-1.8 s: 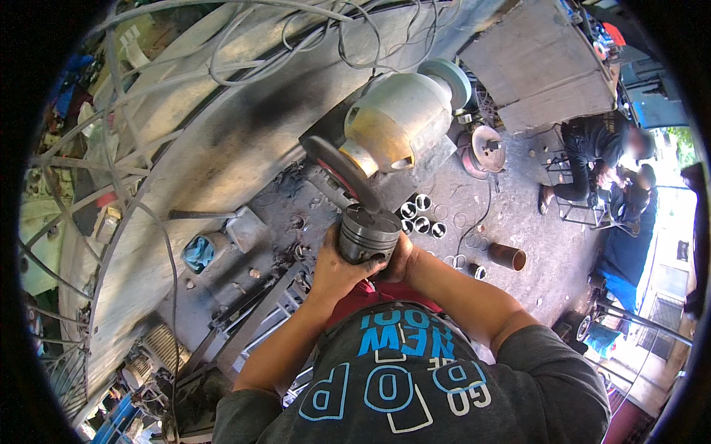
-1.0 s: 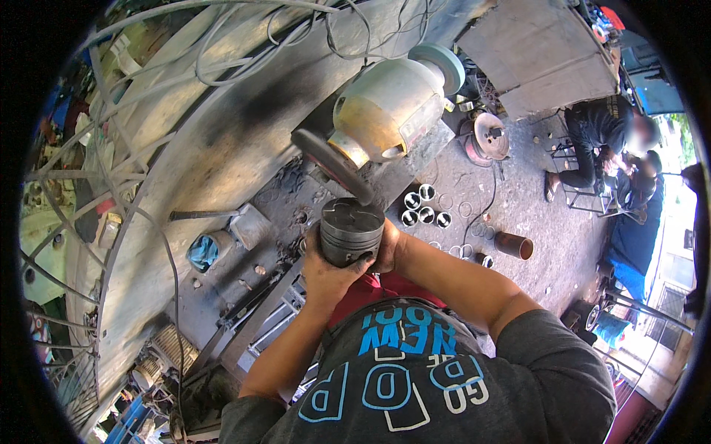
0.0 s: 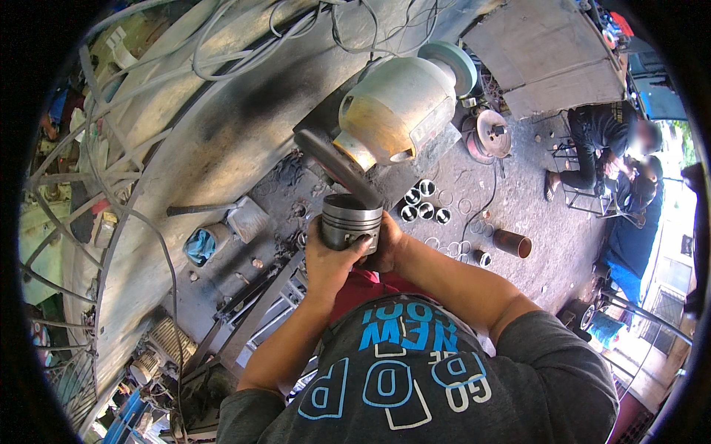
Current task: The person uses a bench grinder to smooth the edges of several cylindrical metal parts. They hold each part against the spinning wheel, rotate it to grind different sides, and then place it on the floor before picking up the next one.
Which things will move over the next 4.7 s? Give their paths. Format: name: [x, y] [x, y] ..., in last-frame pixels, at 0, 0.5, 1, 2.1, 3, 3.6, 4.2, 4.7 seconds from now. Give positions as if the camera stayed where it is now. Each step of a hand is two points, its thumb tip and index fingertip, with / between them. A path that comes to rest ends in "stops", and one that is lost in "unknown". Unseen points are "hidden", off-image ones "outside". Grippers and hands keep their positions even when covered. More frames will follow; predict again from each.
metal piston: [352, 224] [356, 226] [357, 232] [383, 293] [443, 310] [459, 294] [483, 274] [483, 274]
left hand: [367, 240]/[336, 216] [373, 250]/[335, 218] [376, 259]/[332, 223] [380, 310]/[360, 251] [414, 322]/[425, 290] [405, 253]/[405, 234] [414, 217]/[424, 201] [417, 226]/[414, 206]
right hand: [359, 208]/[335, 219] [363, 209]/[333, 222] [363, 205]/[329, 226] [383, 246]/[371, 253] [464, 298]/[446, 294] [454, 298]/[456, 298] [471, 274]/[480, 274] [456, 276]/[465, 275]

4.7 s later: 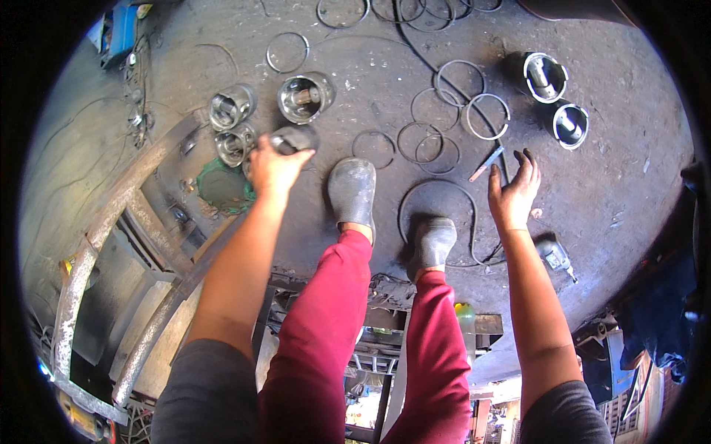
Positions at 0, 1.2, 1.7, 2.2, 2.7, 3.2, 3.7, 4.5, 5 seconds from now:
metal piston with shiny crown: [234, 144] [209, 219] [249, 246] [241, 250] [283, 295] outside outside [140, 428] [136, 421]
metal piston with dark crown: [231, 108] [231, 108] [231, 108] [231, 108] [214, 141] hidden hidden hidden hidden
left hand: [307, 155]/[265, 138] [184, 241]/[211, 194] [224, 244]/[245, 222] [231, 274]/[249, 238] [274, 312]/[288, 285] outside outside [150, 430]/[136, 410] [142, 421]/[133, 404]
right hand: [497, 168]/[520, 152] [438, 219]/[454, 197] [341, 198]/[338, 168] [245, 138]/[215, 103] [210, 126]/[232, 107] unknown

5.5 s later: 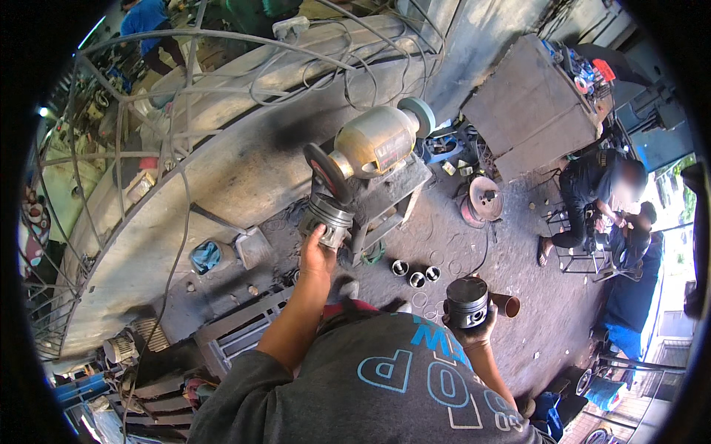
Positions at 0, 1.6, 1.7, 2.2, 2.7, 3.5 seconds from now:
metal piston with shiny crown: [328, 221] [324, 219] [326, 220] [356, 238] [354, 228] [353, 232]
left hand: [320, 227]/[323, 216] [323, 223]/[316, 213] [322, 223]/[319, 214] [347, 226]/[352, 228] [336, 214]/[357, 218] [346, 220]/[354, 223]
right hand: [496, 302]/[468, 285] [495, 304]/[465, 293] [494, 301]/[465, 291] [493, 300]/[465, 289] [495, 309]/[467, 300] [487, 302]/[466, 292]

